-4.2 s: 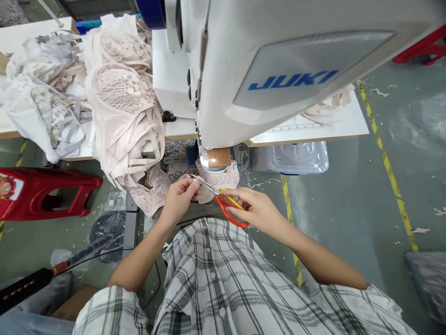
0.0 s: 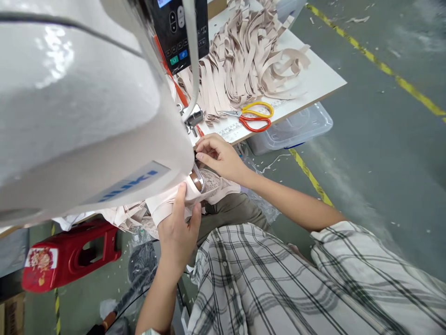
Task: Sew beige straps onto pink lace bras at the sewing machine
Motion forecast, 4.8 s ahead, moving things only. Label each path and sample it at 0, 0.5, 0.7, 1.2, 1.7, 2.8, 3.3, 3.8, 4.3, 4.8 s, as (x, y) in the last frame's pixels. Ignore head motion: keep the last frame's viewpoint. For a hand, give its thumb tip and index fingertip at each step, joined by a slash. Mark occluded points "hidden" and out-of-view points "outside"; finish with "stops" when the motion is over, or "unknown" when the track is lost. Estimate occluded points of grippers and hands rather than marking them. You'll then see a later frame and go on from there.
pink lace bra: (192, 194) (198, 191) (199, 191) (200, 197) (204, 202) (198, 219) (196, 220) (198, 220) (204, 195) (184, 213)
left hand: (196, 206)/(182, 184) (193, 204)/(178, 185) (194, 204)/(179, 185) (215, 223)/(187, 198) (230, 229)/(197, 201) unknown
right hand: (197, 156)/(199, 154) (205, 158)/(205, 158) (208, 159)/(207, 159) (206, 204)/(208, 192) (209, 199)/(209, 193) (219, 233)/(220, 231) (216, 234)/(215, 236) (217, 224)/(214, 222) unknown

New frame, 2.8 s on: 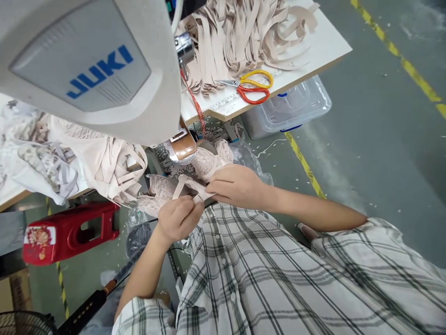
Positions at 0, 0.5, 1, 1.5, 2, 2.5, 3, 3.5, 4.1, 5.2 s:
pink lace bra: (188, 181) (186, 182) (188, 182) (196, 170) (177, 188) (186, 198) (206, 168) (201, 169) (190, 168) (184, 174)
beige strap: hidden hidden hidden hidden hidden hidden hidden (226, 40) (217, 143) hidden
right hand: (208, 192)/(209, 193) (205, 193)/(204, 197) (206, 183)/(204, 185) unknown

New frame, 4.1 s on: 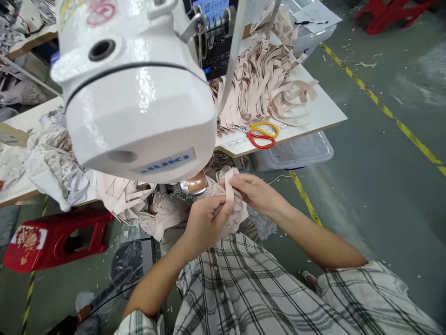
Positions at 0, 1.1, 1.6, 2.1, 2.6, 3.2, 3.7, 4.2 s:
pink lace bra: (202, 205) (196, 209) (204, 217) (210, 226) (209, 222) (208, 221) stops
beige strap: (229, 186) hidden (215, 195) (210, 210) stops
left hand: (226, 202)/(231, 208) (190, 196)/(190, 186) (201, 215)/(205, 213) (207, 214)/(209, 218) (208, 213)/(209, 213) (207, 211)/(208, 214) (202, 206)/(208, 209) (204, 210)/(206, 206)
right hand: (231, 177)/(223, 185) (198, 147)/(199, 145) (217, 198)/(208, 195) (215, 210)/(210, 211) (212, 210)/(212, 212) (211, 214)/(211, 209) (212, 212)/(210, 206) (213, 210)/(212, 204)

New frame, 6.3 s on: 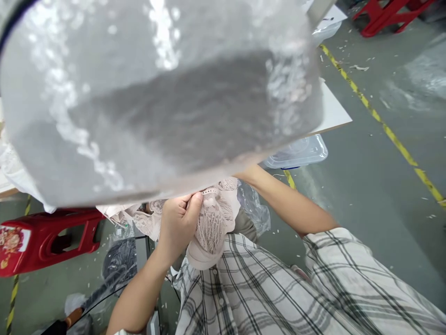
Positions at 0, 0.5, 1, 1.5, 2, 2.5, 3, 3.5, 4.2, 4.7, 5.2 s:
pink lace bra: (206, 219) (209, 217) (212, 217) (213, 216) (215, 212) (212, 209) (208, 208) (203, 210) (210, 202) (210, 200) (211, 198)
left hand: (199, 194)/(206, 186) (201, 192)/(208, 186) (201, 192)/(207, 186) (202, 191)/(207, 183) (201, 196)/(206, 188) (195, 196)/(199, 190) (187, 197)/(186, 189) (188, 199)/(188, 193) (214, 206)/(212, 186) (213, 201)/(211, 180) (213, 201)/(212, 180)

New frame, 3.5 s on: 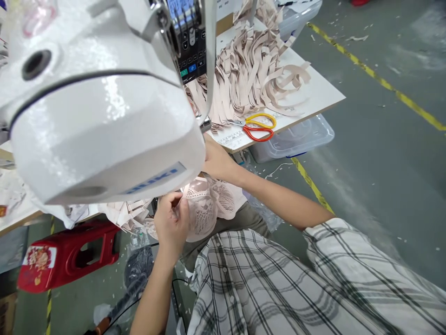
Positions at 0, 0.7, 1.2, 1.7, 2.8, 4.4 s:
pink lace bra: (199, 208) (204, 201) (204, 198) (205, 196) (210, 195) (194, 222)
beige strap: hidden hidden hidden hidden (195, 175) (225, 241)
left hand: (184, 200)/(183, 195) (210, 204)/(204, 185) (208, 200)/(203, 180) (208, 199)/(203, 180) (194, 201)/(185, 186) (176, 219)/(178, 230)

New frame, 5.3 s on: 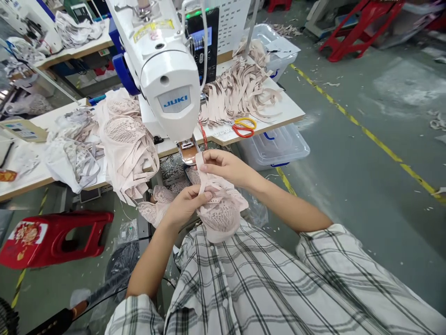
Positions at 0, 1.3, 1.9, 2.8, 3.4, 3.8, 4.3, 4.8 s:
pink lace bra: (209, 205) (190, 187) (200, 167) stops
beige strap: (201, 167) (242, 157) (205, 170) (199, 162) (200, 167) (198, 167) (202, 159) (208, 157)
left hand: (213, 193)/(218, 195) (169, 183)/(169, 181) (201, 170)/(201, 172) (195, 168)/(198, 167) (197, 166)/(197, 168) (194, 164)/(196, 168) (198, 165)/(200, 163) (199, 162)/(199, 159)
right hand: (199, 166)/(203, 167) (268, 120)/(271, 127) (204, 171)/(203, 171) (203, 173)/(200, 178) (201, 168)/(198, 172) (199, 166)/(195, 169) (202, 155)/(202, 161) (204, 160)/(204, 165)

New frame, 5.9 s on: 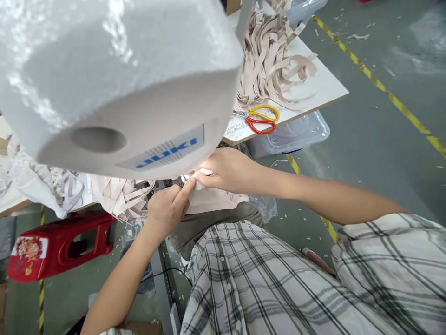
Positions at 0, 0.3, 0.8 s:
right hand: (200, 173)/(205, 179) (203, 178)/(196, 174) (208, 179)/(199, 167)

